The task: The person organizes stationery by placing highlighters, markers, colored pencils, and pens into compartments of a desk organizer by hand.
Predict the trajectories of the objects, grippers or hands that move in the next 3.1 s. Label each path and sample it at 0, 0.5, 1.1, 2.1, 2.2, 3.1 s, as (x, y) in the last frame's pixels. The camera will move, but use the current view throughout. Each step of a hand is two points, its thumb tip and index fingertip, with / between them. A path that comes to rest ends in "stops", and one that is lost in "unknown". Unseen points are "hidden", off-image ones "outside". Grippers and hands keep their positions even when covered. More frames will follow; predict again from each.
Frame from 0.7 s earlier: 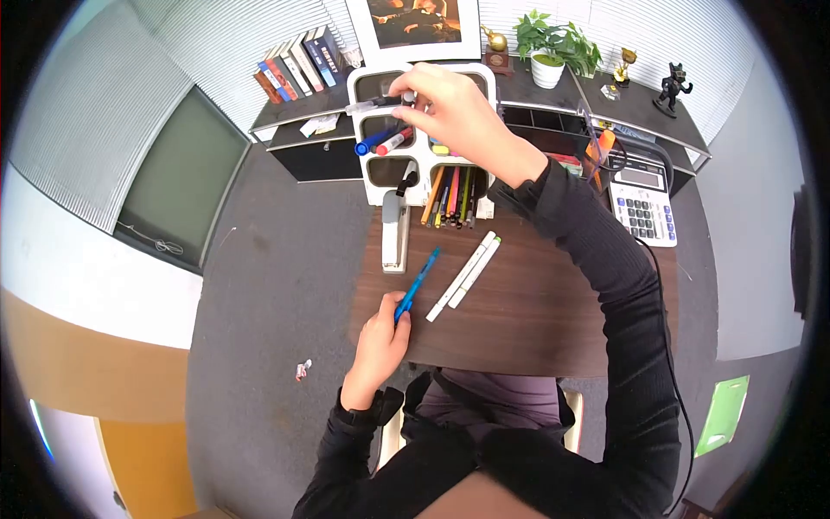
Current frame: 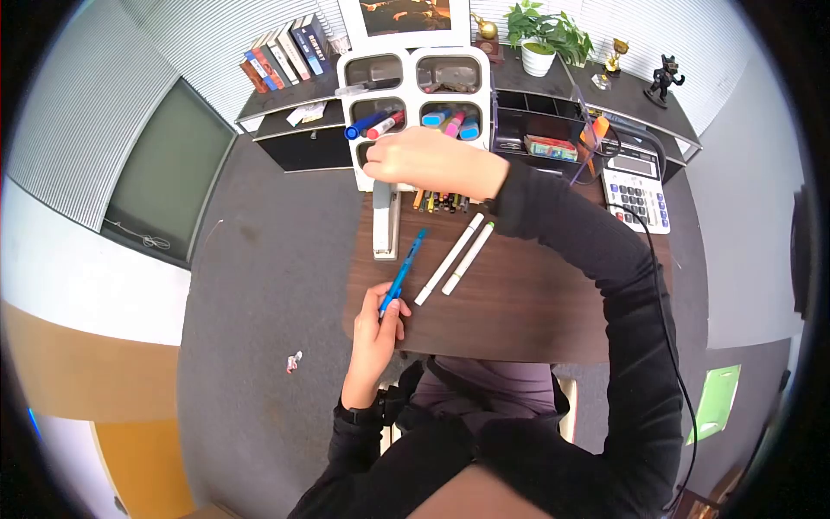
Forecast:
blue pen: (403, 272) (389, 281) (347, 220) (376, 164) stops
white marker with blue end: (449, 259) (449, 259) (454, 253) (417, 250) (414, 246) (415, 204)
white marker with green end: (468, 258) (468, 258) (454, 257) (404, 254) (395, 243) (347, 176)
black pen: (394, 127) (390, 158) stops
left hand: (394, 300)/(397, 286) (381, 302)/(385, 287) (333, 256)/(340, 234) (409, 254)/(419, 250) (400, 239)/(413, 233) (339, 190)/(345, 164)
right hand: (390, 174)/(385, 171) (423, 241)/(411, 237) (496, 252)/(489, 245) (419, 259)/(396, 270) (412, 256)/(392, 266) (414, 219)/(391, 205)

